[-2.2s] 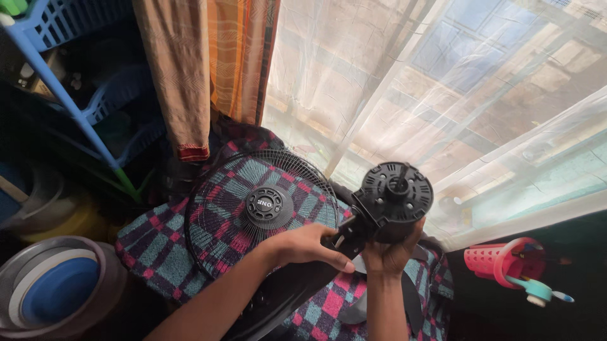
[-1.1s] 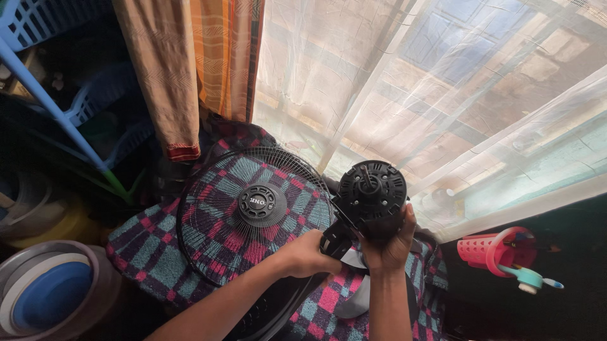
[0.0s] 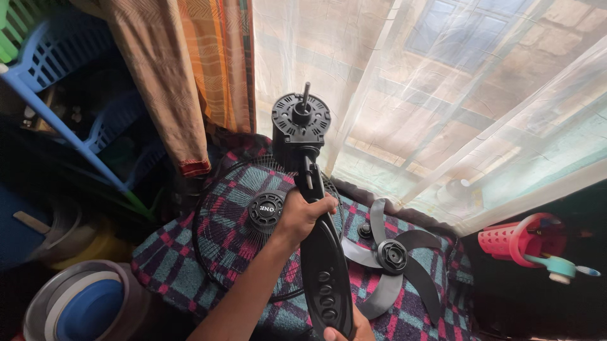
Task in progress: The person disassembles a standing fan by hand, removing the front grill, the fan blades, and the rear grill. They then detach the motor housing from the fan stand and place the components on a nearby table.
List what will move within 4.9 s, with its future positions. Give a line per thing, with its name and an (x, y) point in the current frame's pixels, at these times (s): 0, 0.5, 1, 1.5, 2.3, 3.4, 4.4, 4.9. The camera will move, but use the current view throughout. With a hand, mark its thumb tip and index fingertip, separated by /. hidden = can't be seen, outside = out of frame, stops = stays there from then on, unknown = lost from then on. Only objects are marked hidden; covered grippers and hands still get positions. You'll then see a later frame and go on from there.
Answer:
black fan motor housing with control column: (306, 170) (306, 173) (300, 176) (301, 179) (301, 179) (301, 183) (301, 203) (310, 218)
left hand: (334, 202)/(331, 201) (335, 200)/(329, 204) (325, 196)/(320, 198) (326, 198)/(319, 203) (326, 201)/(319, 203) (324, 203)/(318, 205) (322, 234)/(325, 228) (330, 241)/(332, 226)
right hand: (326, 327)/(332, 287) (332, 291)/(321, 278) (325, 282)/(315, 278) (327, 291)/(315, 283) (323, 300)/(316, 278) (307, 310)/(314, 272) (285, 322)/(313, 267) (394, 219)/(390, 183)

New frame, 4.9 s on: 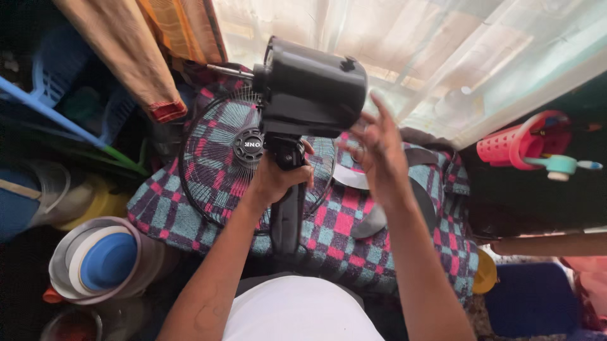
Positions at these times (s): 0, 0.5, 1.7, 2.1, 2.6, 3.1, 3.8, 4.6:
black fan motor housing with control column: (286, 150) (310, 161) (331, 190) (320, 196) (306, 193) (303, 187) (293, 194) (312, 244)
left hand: (311, 171)/(312, 156) (323, 199)/(325, 180) (332, 223)/(338, 203) (322, 228)/(329, 206) (315, 224)/(322, 201) (311, 220)/(320, 197) (304, 226)/(312, 203) (320, 278)/(315, 266)
right hand: (373, 135)/(372, 96) (410, 119)/(387, 90) (443, 157)/(404, 145) (419, 177)/(423, 168) outside (470, 127)/(449, 114) unknown

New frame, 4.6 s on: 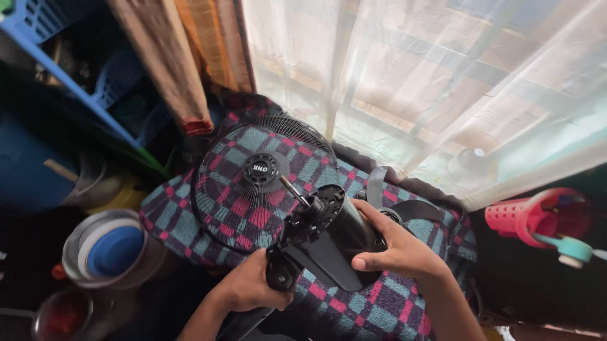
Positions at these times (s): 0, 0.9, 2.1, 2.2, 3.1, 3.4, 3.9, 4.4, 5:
black fan motor housing with control column: (286, 265) outside (136, 317) (146, 312) outside outside outside (238, 320) (283, 293)
left hand: (287, 301)/(286, 288) outside/(243, 340) outside outside outside (177, 338)/(172, 332) (207, 333)/(201, 321) (238, 331)/(236, 318) (240, 321)/(243, 308)
right hand: (357, 262)/(347, 203) (338, 273)/(284, 265) outside/(138, 318) outside/(131, 313) outside outside outside outside/(287, 311) outside/(272, 316)

